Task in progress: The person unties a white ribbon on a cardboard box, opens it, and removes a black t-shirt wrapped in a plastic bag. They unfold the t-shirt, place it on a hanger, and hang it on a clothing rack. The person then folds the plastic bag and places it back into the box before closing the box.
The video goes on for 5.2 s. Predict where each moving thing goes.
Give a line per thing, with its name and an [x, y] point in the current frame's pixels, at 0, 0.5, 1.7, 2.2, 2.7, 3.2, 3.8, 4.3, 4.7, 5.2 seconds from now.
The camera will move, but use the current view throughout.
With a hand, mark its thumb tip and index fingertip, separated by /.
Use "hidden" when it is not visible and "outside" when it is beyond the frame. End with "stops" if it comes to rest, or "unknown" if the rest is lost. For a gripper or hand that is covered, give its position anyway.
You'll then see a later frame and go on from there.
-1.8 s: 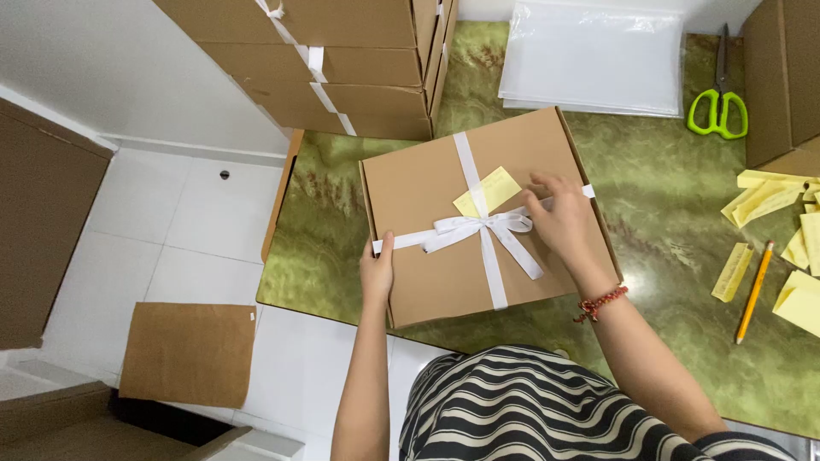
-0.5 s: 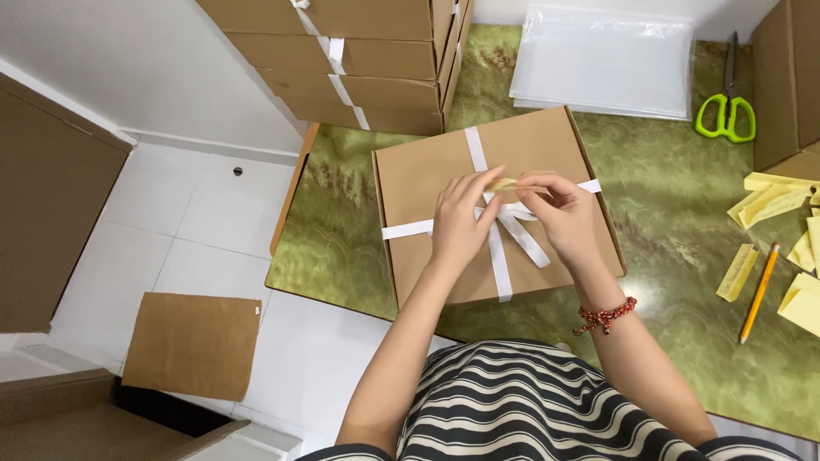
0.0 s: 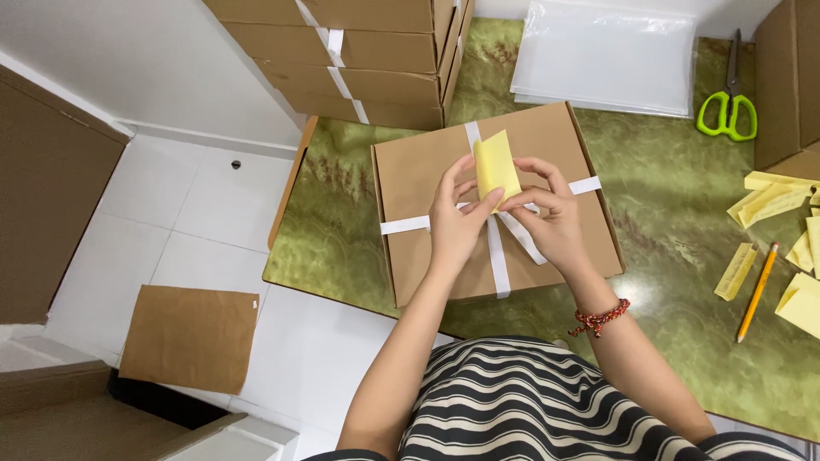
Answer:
yellow paper note: [496, 168] [492, 203] [507, 208] [510, 217] [512, 222] [541, 250] [671, 301] [720, 345] [792, 320] [792, 316]
left hand: [501, 194]/[467, 157] [477, 194]/[470, 169] [502, 214]/[500, 191] [495, 209]/[495, 199] [496, 214]/[495, 209] [528, 234]/[526, 229] [673, 276]/[670, 274] [728, 324]/[717, 322] [716, 309]/[714, 319] [598, 258]/[603, 255]
right hand: [502, 205]/[502, 205] [508, 190]/[515, 175] [525, 206]/[528, 178] [521, 206]/[517, 191] [523, 208]/[517, 199] [542, 238]/[541, 236] [725, 301]/[728, 300] [776, 358]/[772, 358] outside [765, 282]/[781, 270]

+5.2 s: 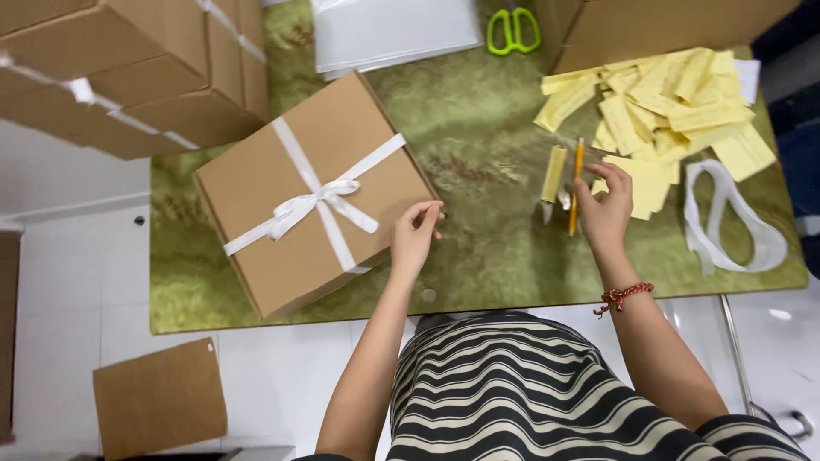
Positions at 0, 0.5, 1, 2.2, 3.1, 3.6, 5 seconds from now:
white ribbon: [318, 196] [321, 198] [321, 199] [306, 206] [324, 193] [337, 185] [356, 171]
left hand: [435, 209]/[441, 204] [299, 242]/[296, 235] [298, 229]/[298, 227] [205, 265]/[192, 266] [317, 245]/[317, 236] [315, 245]/[323, 239] [337, 145]/[338, 150]
right hand: [580, 179]/[589, 164] [360, 205]/[358, 196] [351, 205]/[358, 196] [360, 195]/[368, 193] [343, 242]/[351, 222] [412, 171]/[414, 158] [391, 195]/[394, 178]

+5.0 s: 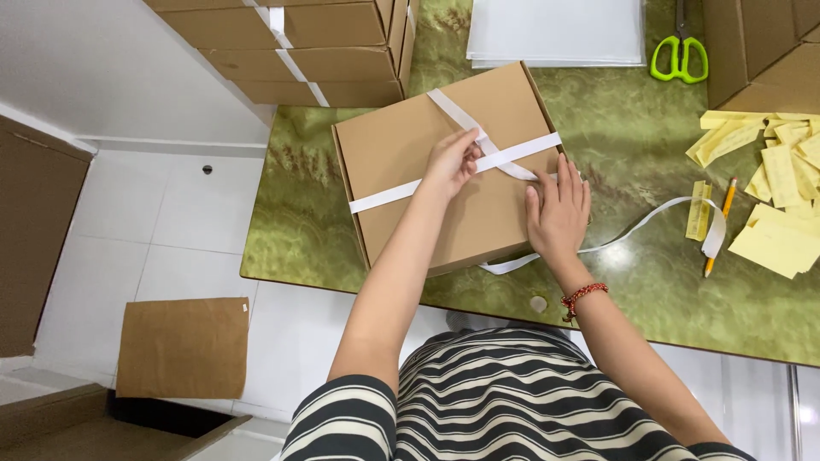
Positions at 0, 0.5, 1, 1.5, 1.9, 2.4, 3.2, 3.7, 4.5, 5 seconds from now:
brown cardboard box: [451, 169] [451, 169] [458, 167] [474, 161] [514, 160] [485, 185] [548, 155] [582, 127] [528, 114] [510, 133]
white ribbon: [487, 159] [454, 171] [459, 170] [471, 159] [499, 147] [460, 175] [346, 219] [412, 178] [375, 312] [373, 371]
left hand: [479, 129]/[475, 134] [295, 118]/[299, 110] [358, 211]/[348, 216] [385, 214]/[370, 225] [438, 231]/[421, 257] [467, 177]/[452, 179] [311, 184]/[319, 197] [448, 198]/[435, 182] [401, 324]/[381, 312] [382, 374]/[355, 364]
right hand: [529, 189]/[536, 172] [531, 188]/[539, 170] [539, 201]/[553, 174] [567, 192]/[580, 194] [556, 198]/[561, 207] [564, 191]/[571, 186] [643, 165]/[619, 156] [633, 171]/[629, 175] [559, 185]/[554, 200] [621, 207]/[623, 207]

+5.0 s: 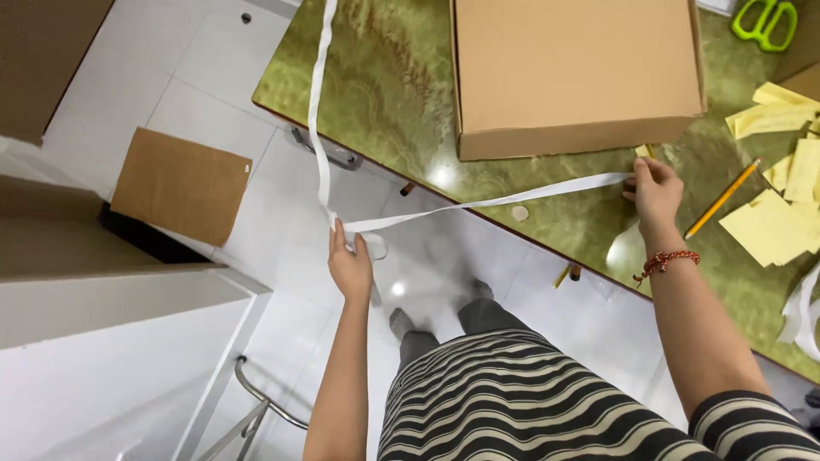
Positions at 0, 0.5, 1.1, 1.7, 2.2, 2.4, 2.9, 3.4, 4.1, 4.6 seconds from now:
white ribbon: [348, 228] [307, 263] [248, 317] [155, 313] [149, 336] [149, 320] [187, 335] [197, 318] [236, 310] [209, 331]
left hand: [356, 236]/[335, 219] [305, 263]/[278, 251] [229, 278]/[204, 253] [171, 292]/[157, 280] [132, 329]/[166, 271] [194, 322]/[227, 276] [120, 311]/[170, 279] [152, 280]/[190, 249] [239, 328]/[286, 309] [149, 292]/[194, 258]
right hand: [637, 157]/[640, 160] [542, 224]/[560, 199] [264, 285]/[271, 288] [169, 287]/[159, 274] [131, 332]/[125, 311] [132, 325]/[118, 291] [258, 311]/[257, 336] [229, 350]/[215, 343] [253, 254]/[256, 241] [279, 309]/[274, 333]

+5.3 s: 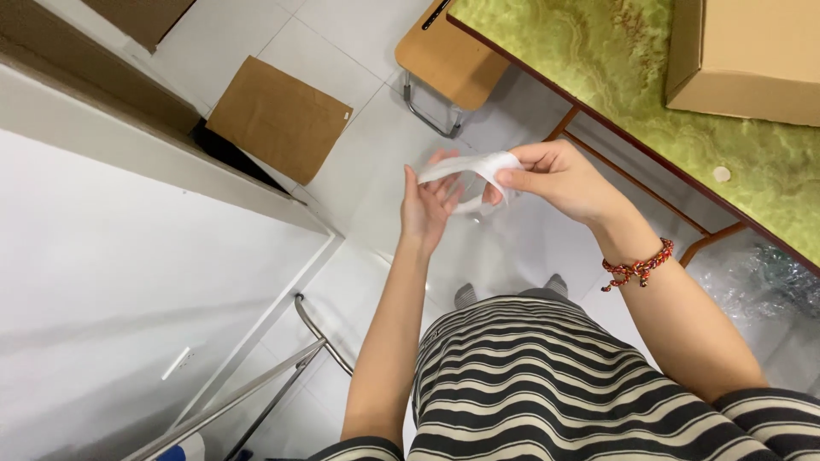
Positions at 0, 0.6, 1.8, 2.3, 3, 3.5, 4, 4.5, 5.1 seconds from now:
white ribbon: [471, 173] [609, 132] outside outside outside stops
left hand: [405, 162]/[442, 150] [595, 162]/[588, 145] outside outside outside outside outside outside outside
right hand: [492, 180]/[481, 176] [628, 142]/[620, 120] outside outside outside outside outside outside outside

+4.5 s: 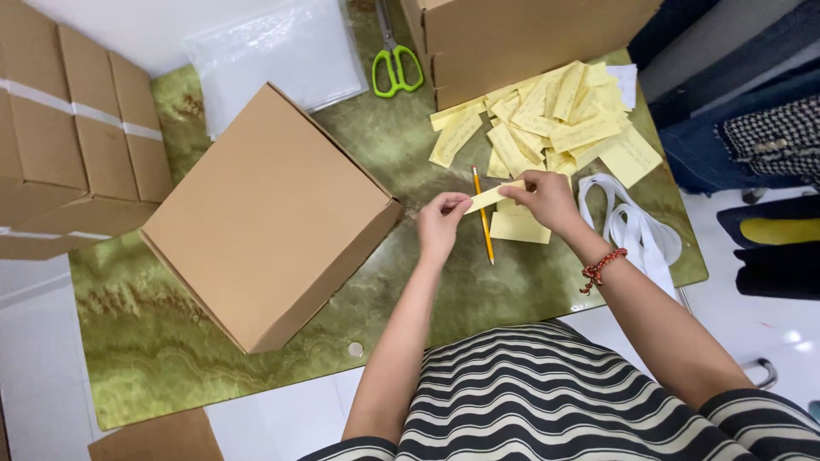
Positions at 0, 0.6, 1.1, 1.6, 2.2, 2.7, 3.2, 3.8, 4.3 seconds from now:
brown cardboard box: [269, 218] [269, 218] [269, 218] [269, 218] [269, 218] [265, 226] [242, 267] [232, 282] [195, 269]
narrow folded yellow note: [492, 196] [549, 202] [530, 195] stops
left hand: [471, 202]/[467, 197] [522, 207]/[519, 207] [476, 202]/[476, 197] [452, 222]/[455, 217] [372, 307]/[375, 299] [275, 335]/[250, 331] [232, 373]/[229, 364] [220, 367]/[220, 355] [204, 342]/[212, 331]
right hand: [502, 194]/[512, 193] [563, 197]/[563, 203] [550, 201]/[563, 202] [545, 195]/[547, 192] [434, 239]/[433, 223] [375, 205]/[402, 182] [356, 256]/[379, 236] [381, 245]/[375, 263] [245, 183]/[226, 137]

